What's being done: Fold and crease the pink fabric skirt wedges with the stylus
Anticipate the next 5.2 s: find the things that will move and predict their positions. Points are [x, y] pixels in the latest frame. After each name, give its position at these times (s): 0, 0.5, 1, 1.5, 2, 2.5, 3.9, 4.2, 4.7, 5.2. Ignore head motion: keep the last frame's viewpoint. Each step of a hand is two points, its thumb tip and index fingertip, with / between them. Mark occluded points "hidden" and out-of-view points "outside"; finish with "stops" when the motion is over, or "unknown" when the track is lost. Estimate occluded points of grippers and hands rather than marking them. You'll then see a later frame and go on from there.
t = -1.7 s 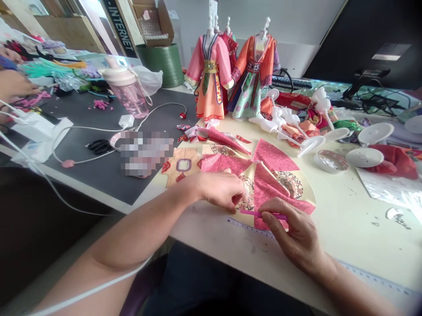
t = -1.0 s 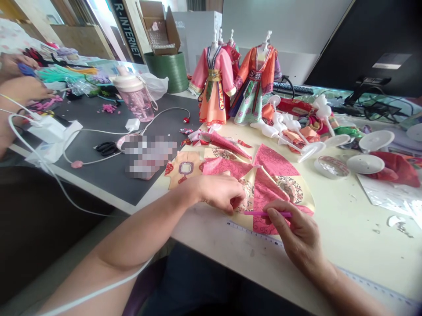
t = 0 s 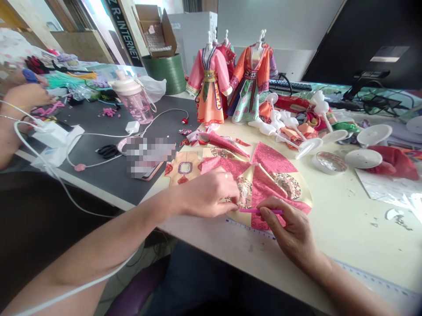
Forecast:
pink stylus pen: [260, 211] [261, 212] [259, 212] [258, 212] [262, 210] [266, 208] [276, 197] [306, 192] [299, 183] [313, 179]
left hand: [237, 208]/[234, 211] [229, 230]/[229, 229] [228, 232]/[226, 230] [229, 232]/[227, 229] [228, 234]/[230, 228] [234, 243]/[235, 224] [233, 245]/[241, 216] [206, 199]/[219, 187] [222, 173]/[224, 154] [256, 191]/[260, 171]
right hand: [262, 210]/[259, 213] [262, 211]/[259, 214] [260, 210]/[257, 215] [260, 211]/[257, 215] [265, 209]/[263, 212] [268, 208]/[264, 209] [278, 205]/[269, 195] [302, 195]/[293, 184] [289, 204]/[280, 189] [306, 205]/[293, 189]

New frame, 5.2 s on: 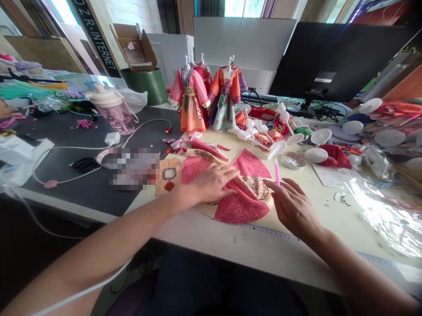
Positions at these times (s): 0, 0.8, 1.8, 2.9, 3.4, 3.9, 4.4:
pink stylus pen: [277, 173] [345, 187] [306, 185] [246, 208] [246, 201] [244, 204] [243, 206]
left hand: [235, 189]/[238, 171] [227, 164]/[229, 155] [227, 177]/[229, 177] [206, 194]/[207, 194] [212, 199]/[213, 200] [213, 199]/[217, 203] [214, 200]/[218, 203]
right hand: [274, 195]/[263, 183] [346, 177]/[348, 192] [315, 174]/[309, 181] [253, 186]/[251, 200] [255, 190]/[250, 197] [250, 200]/[244, 203] [249, 204]/[244, 206]

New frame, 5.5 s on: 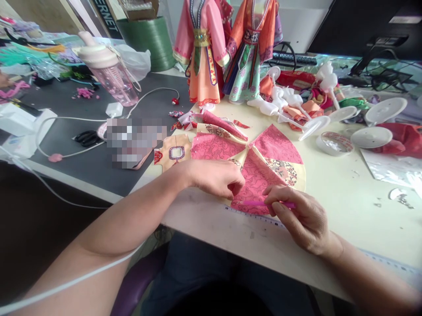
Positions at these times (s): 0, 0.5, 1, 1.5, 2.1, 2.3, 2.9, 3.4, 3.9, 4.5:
pink stylus pen: [265, 204] [265, 203] [267, 201] [273, 201] [286, 197] [285, 200] [279, 201] [277, 200] [275, 201] [269, 204]
left hand: [231, 196]/[232, 199] [234, 200]/[231, 198] [239, 203]/[232, 195] [237, 203]/[232, 197] [243, 205]/[234, 190] [247, 202]/[234, 186] [244, 200]/[232, 182] [244, 200]/[232, 183] [241, 198]/[228, 181] [239, 195]/[228, 185]
right hand: [275, 205]/[268, 206] [276, 204]/[268, 207] [277, 200]/[270, 204] [285, 199]/[276, 203] [300, 193]/[289, 197] [295, 196]/[285, 199] [290, 197]/[282, 203] [287, 196]/[280, 201] [285, 198]/[278, 203] [278, 201]/[271, 205]

